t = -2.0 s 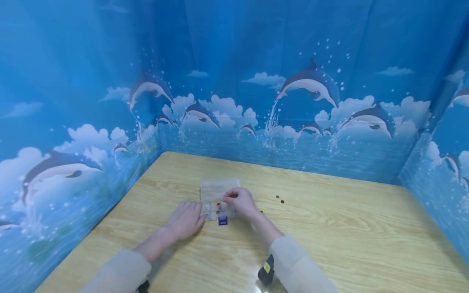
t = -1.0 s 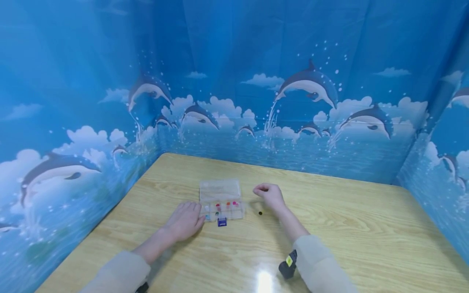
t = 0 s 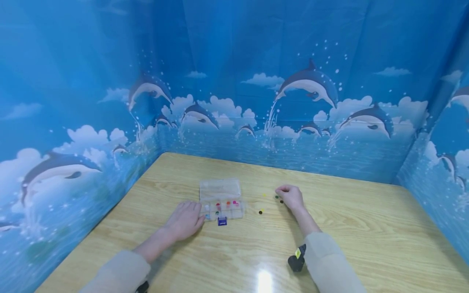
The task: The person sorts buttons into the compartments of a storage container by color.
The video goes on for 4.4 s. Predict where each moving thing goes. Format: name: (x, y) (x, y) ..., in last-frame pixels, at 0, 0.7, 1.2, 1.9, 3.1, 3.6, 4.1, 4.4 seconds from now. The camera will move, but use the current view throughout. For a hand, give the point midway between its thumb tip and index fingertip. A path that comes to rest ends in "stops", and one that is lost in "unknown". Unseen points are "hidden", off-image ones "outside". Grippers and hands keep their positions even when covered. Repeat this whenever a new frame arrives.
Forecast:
dark green button: (277, 197) (277, 197) (277, 197) (277, 198) (273, 189) (265, 188) (258, 190) (252, 191)
right hand: (277, 191) (278, 196) (277, 197) (278, 198) (274, 189) (267, 188) (259, 191) (252, 192)

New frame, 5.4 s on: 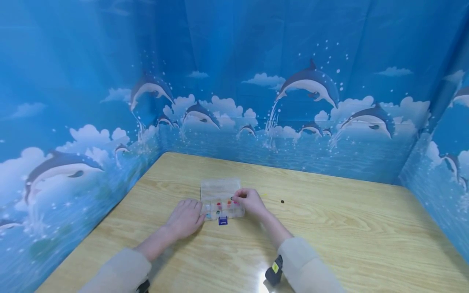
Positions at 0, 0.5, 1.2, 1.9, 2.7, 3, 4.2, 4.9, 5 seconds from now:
dark green button: (232, 198) (225, 201) (218, 205) hidden hidden hidden hidden hidden hidden
right hand: (233, 199) (226, 201) (218, 205) (226, 199) (252, 190) (259, 188) (266, 193) stops

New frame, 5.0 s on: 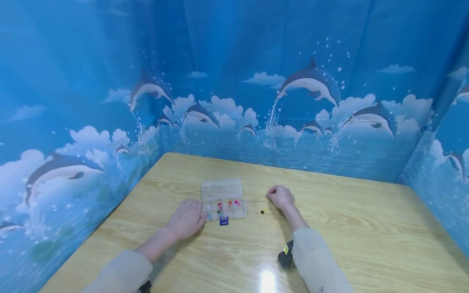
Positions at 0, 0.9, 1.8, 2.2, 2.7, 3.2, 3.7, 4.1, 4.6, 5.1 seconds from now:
yellow button: (267, 196) (268, 196) (266, 194) (261, 194) (250, 196) (241, 200) (232, 204) (228, 205) hidden hidden
right hand: (267, 195) (269, 196) (268, 194) (263, 194) (252, 195) (241, 201) (234, 204) (230, 206) (230, 206) (237, 202)

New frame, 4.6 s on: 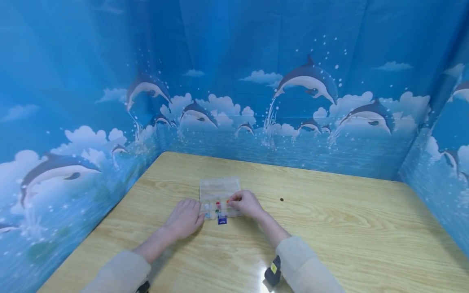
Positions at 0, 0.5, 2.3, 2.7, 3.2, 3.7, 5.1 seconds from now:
yellow button: (261, 207) (261, 207) (261, 207) (261, 207) (262, 207) (257, 202) (230, 204)
right hand: (229, 204) (235, 201) (263, 207) (263, 209) (263, 208) (258, 203) (231, 203)

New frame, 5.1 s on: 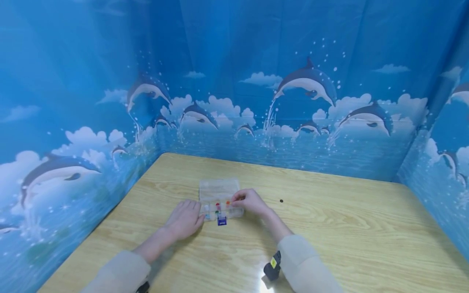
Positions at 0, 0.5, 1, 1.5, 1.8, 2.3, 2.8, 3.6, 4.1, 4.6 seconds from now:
right hand: (231, 204) (227, 205) (233, 203) (246, 200) (253, 199) (257, 203) (259, 208) (260, 212) (260, 210) (260, 208)

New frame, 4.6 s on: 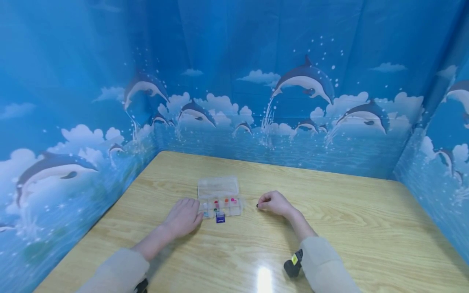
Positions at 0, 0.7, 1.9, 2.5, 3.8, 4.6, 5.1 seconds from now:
black button: (257, 206) (254, 200) (241, 199) (236, 201) (235, 207) stops
right hand: (258, 206) (255, 200) (242, 199) (237, 202) (256, 196) (273, 191) (278, 193)

